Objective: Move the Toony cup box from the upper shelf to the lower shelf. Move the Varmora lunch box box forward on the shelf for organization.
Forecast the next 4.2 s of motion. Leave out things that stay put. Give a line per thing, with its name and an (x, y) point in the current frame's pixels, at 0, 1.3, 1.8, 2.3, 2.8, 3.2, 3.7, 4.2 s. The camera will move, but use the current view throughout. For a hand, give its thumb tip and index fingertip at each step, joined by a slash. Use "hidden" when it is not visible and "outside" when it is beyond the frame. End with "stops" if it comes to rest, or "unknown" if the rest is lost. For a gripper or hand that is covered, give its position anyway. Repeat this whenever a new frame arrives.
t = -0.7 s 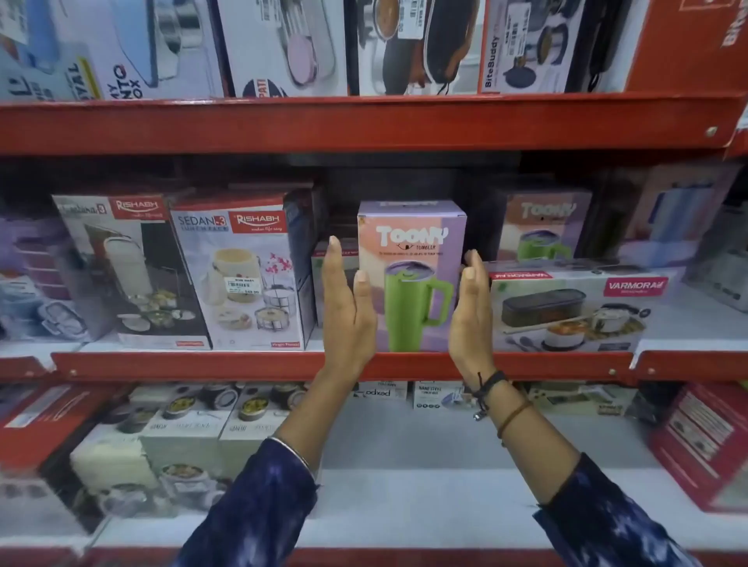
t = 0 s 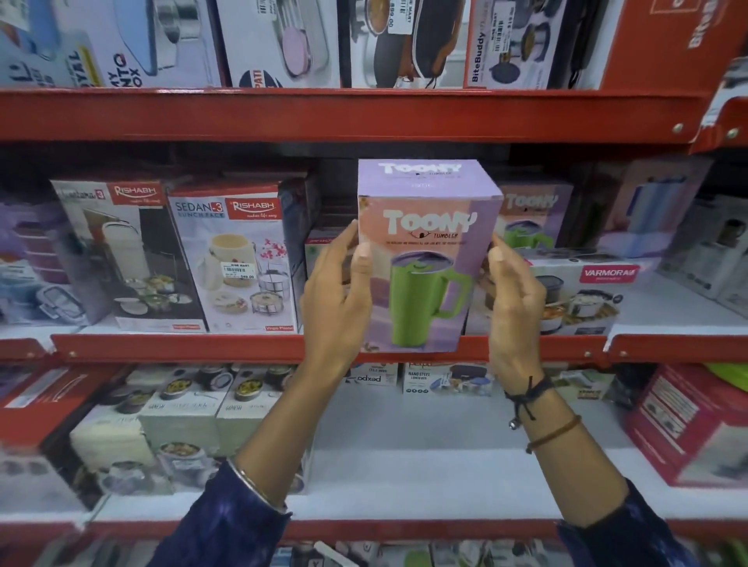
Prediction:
purple Toony tumbler box: (421, 260) (454, 439) (456, 448) stops
white Varmora lunch box carton: (561, 298) (561, 298) (561, 298) (553, 279) (478, 327) (438, 307) (382, 292) (378, 293)
left hand: (362, 243)/(357, 219) (413, 450)/(416, 432) (484, 351)/(478, 335) (468, 293)/(464, 273) (378, 338)/(370, 320) (357, 326)/(334, 298) (373, 323)/(334, 282) (370, 329)/(341, 295)
right hand: (493, 251)/(490, 227) (490, 445)/(491, 429) (569, 357)/(580, 339) (617, 311)/(629, 290) (567, 346)/(578, 313) (518, 330)/(531, 301) (437, 318)/(459, 291) (435, 312)/(448, 276)

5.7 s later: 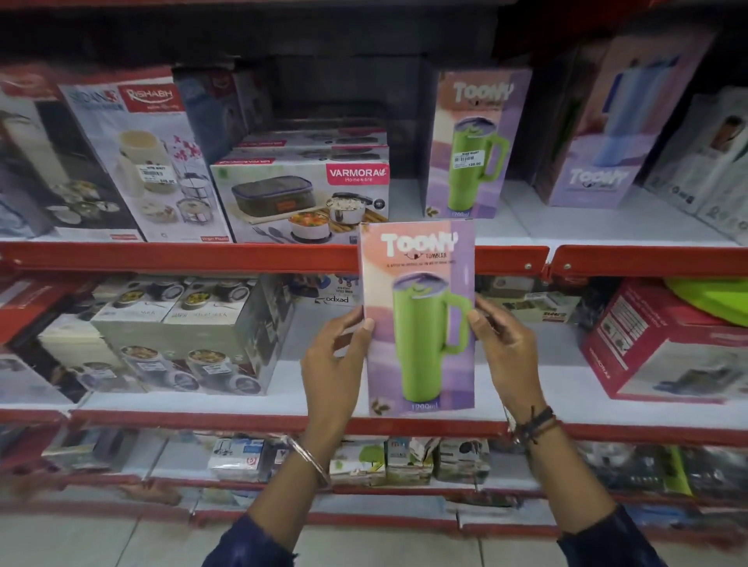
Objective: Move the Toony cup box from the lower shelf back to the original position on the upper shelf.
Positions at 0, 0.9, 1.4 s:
purple Toony tumbler box: (418, 318) (514, 137) (488, 166)
left hand: (370, 321)/(366, 306) (450, 180)/(441, 146) (445, 198)/(435, 160)
right hand: (469, 316)/(473, 292) (533, 186)/(564, 148) (511, 190)/(537, 154)

